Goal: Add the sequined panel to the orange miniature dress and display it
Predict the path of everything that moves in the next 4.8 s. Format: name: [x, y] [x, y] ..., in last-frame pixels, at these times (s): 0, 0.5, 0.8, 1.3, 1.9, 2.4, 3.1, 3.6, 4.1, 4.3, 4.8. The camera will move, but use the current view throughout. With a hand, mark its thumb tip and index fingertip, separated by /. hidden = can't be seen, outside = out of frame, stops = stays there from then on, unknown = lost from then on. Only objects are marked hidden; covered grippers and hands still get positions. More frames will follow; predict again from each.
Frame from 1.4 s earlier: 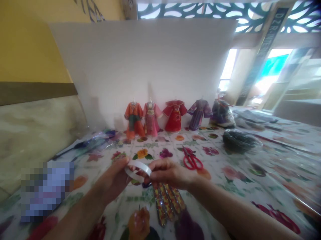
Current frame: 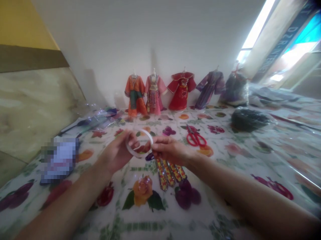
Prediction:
white tape roll: [139, 143] [145, 147] [147, 151] [149, 153] [147, 149] [147, 147] [145, 150] [146, 141] [147, 141] [146, 141] [149, 146]
left hand: [131, 129]/[132, 140] [140, 143]/[135, 149] [145, 150]/[143, 157] [146, 154]/[150, 150] [143, 149]/[141, 157] [141, 146]/[145, 148] [138, 143]/[146, 145] [143, 149]/[143, 133] [141, 144]/[140, 137] [141, 143]/[140, 138] [147, 147]/[145, 143]
right hand: [152, 147]/[149, 148] [152, 147]/[153, 151] [148, 151]/[150, 155] [148, 156]/[147, 158] [152, 149]/[154, 153] [153, 147]/[155, 150] [152, 148]/[153, 151] [157, 138]/[160, 144] [156, 135]/[154, 138] [156, 135]/[155, 134] [157, 140]/[156, 138]

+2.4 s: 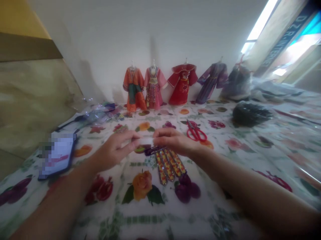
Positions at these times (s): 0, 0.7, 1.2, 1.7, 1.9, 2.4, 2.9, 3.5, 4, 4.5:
left hand: [140, 142]/[144, 143] [137, 138]/[145, 140] [142, 144]/[142, 128] [140, 140]/[139, 132] [140, 138]/[139, 133] [147, 142]/[144, 138] [150, 142]/[144, 138] [142, 135]/[141, 134] [138, 132]/[139, 135] [138, 133]/[139, 138]
right hand: [153, 142]/[154, 145] [151, 143]/[152, 146] [157, 133]/[160, 139] [156, 130]/[153, 133] [156, 129]/[154, 129] [156, 135]/[155, 133] [162, 128]/[159, 130] [153, 147]/[155, 150] [155, 147]/[153, 147] [154, 142]/[155, 145]

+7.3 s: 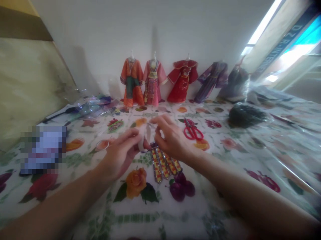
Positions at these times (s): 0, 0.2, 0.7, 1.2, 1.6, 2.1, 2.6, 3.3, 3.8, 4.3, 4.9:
white tape roll: [145, 137] [145, 141] [145, 146] [146, 146] [144, 147] [138, 137] [140, 137] [139, 137] [143, 138] [145, 138] [151, 137]
left hand: [140, 136]/[143, 140] [142, 138]/[147, 142] [145, 134]/[139, 150] [149, 138]/[141, 148] [142, 134]/[134, 144] [130, 125]/[124, 136] [134, 127]/[132, 139] [135, 127]/[128, 128] [135, 128]/[130, 132] [136, 128]/[132, 132] [139, 132]/[136, 137]
right hand: [160, 132]/[150, 124] [157, 132]/[148, 126] [152, 139]/[145, 138] [150, 141]/[146, 140] [150, 138]/[146, 135] [152, 131]/[152, 131] [147, 135]/[149, 132] [150, 128]/[150, 132] [150, 126]/[152, 130] [150, 127]/[152, 130] [152, 126]/[157, 132]

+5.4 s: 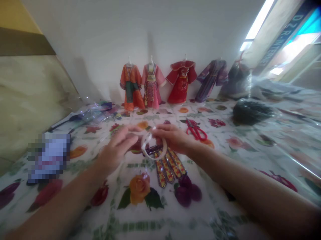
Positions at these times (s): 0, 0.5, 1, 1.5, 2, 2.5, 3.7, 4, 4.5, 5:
white tape roll: [154, 145] [154, 154] [136, 139] [140, 140] [140, 139] [141, 139] [136, 132] [137, 130] [151, 138] [148, 137]
left hand: [139, 135]/[140, 132] [146, 144]/[144, 141] [134, 132]/[129, 135] [138, 134]/[129, 136] [141, 145]/[134, 143] [141, 140]/[129, 138] [126, 126]/[122, 128] [129, 128]/[129, 129] [147, 149]/[146, 155] [145, 146]/[144, 147]
right hand: [152, 131]/[153, 135] [147, 136]/[148, 141] [144, 147]/[143, 143] [143, 142]/[144, 145] [145, 141]/[145, 146] [143, 147]/[145, 145] [146, 142]/[143, 143] [150, 135]/[148, 126] [152, 134]/[157, 138] [150, 138]/[155, 141]

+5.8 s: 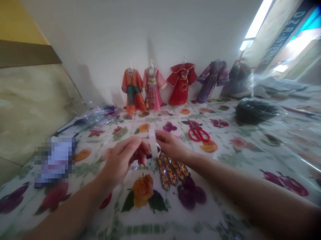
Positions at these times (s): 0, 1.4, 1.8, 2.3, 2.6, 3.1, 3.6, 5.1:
white tape roll: [153, 143] [145, 137] [145, 140] [145, 140] [144, 141] [145, 140] [146, 143] [145, 145]
left hand: [142, 139]/[147, 150] [142, 142]/[142, 142] [145, 147]/[145, 147] [145, 146]/[145, 147] [147, 148]/[147, 149] [146, 147]/[145, 148] [145, 149]/[147, 148] [147, 148]/[148, 138]
right hand: [149, 143]/[150, 145] [153, 134]/[151, 130] [154, 135]/[152, 135] [153, 138]/[152, 133] [155, 138]/[152, 136] [155, 137]/[154, 133] [158, 137]/[157, 138] [156, 139]/[153, 140]

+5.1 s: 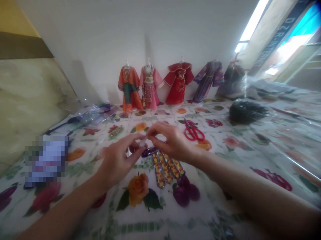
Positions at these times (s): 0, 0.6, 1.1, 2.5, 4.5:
white tape roll: [141, 143] [140, 142] [140, 140] [143, 142] [148, 149]
red-handled scissors: [193, 132] [193, 132] [193, 132] [177, 157] [207, 131]
left hand: [143, 147]/[144, 136] [141, 143]/[139, 135] [141, 144]/[139, 135] [144, 146]/[143, 137] [150, 151]/[148, 139]
right hand: [152, 138]/[149, 139] [175, 108]/[168, 96] [192, 132]/[195, 129] [171, 167]/[163, 153] [198, 129]/[196, 126]

